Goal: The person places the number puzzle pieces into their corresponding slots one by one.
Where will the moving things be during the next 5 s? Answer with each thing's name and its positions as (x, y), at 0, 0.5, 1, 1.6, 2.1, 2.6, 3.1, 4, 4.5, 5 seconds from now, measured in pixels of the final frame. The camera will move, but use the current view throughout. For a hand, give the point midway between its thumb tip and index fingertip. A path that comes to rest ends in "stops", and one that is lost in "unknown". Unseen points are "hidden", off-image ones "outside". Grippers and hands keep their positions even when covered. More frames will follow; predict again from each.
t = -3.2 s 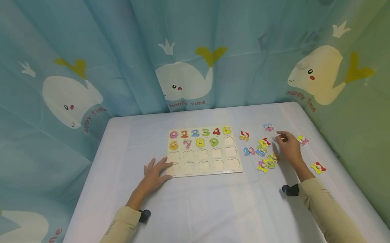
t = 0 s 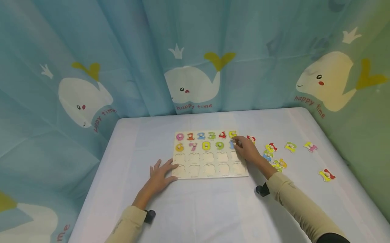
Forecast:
yellow and red number 11 puzzle piece: (327, 175) (327, 175) (325, 173) (324, 172) (324, 174) (324, 174) (319, 172) (239, 154) (204, 159) (186, 159)
right hand: (233, 143) (253, 141) (302, 157) (326, 172) (327, 172) (328, 173) (322, 169) (238, 151) (203, 157) (184, 159)

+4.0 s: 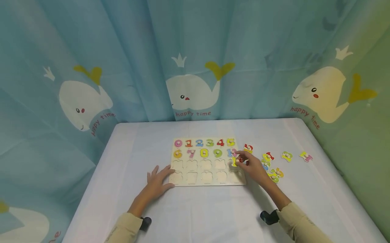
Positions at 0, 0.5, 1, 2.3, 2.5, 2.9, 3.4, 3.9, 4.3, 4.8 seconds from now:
yellow and red number 11 puzzle piece: (237, 161) (203, 165) (184, 165) (177, 164) stops
green and blue number 12 puzzle piece: (266, 165) (266, 165) (266, 165) (266, 165) (266, 165) (266, 165) (266, 165) (266, 165) (264, 163) (259, 160)
right hand: (236, 158) (201, 163) (182, 165) (176, 163) (181, 163) (198, 155) (235, 157) (269, 159) (267, 162) (261, 157)

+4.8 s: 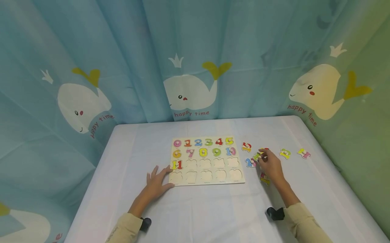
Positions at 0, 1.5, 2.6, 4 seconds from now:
green and blue number 12 puzzle piece: (258, 158) (194, 164) stops
right hand: (259, 155) (193, 162) (189, 162) (230, 154)

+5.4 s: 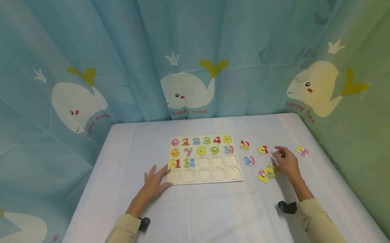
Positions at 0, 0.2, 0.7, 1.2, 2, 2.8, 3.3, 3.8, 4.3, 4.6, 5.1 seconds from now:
yellow and green number 13 puzzle piece: (282, 152) (282, 152) (283, 150) (281, 153) (256, 152) (215, 164) (202, 162) stops
right hand: (276, 151) (277, 153) (285, 148) (283, 149) (255, 148) (213, 162) (201, 161) (200, 161) (201, 160) (204, 160) (221, 154)

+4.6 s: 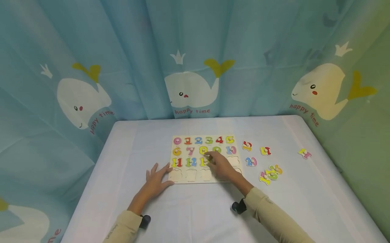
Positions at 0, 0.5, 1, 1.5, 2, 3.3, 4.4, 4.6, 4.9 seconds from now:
pink and yellow number 14 puzzle piece: (305, 153) (305, 153) (305, 153) (305, 153) (305, 153) (303, 154) (253, 148) (241, 153) (229, 161)
right hand: (206, 159) (223, 154) (244, 144) (253, 144) (269, 149) (305, 151) (252, 147) (242, 150) (230, 157)

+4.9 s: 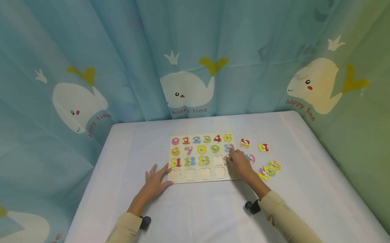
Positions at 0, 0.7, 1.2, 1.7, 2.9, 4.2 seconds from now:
pink and yellow number 14 puzzle piece: (227, 159) (216, 159) stops
right hand: (228, 155) (216, 152) (214, 154) (222, 156) (255, 144) (240, 141)

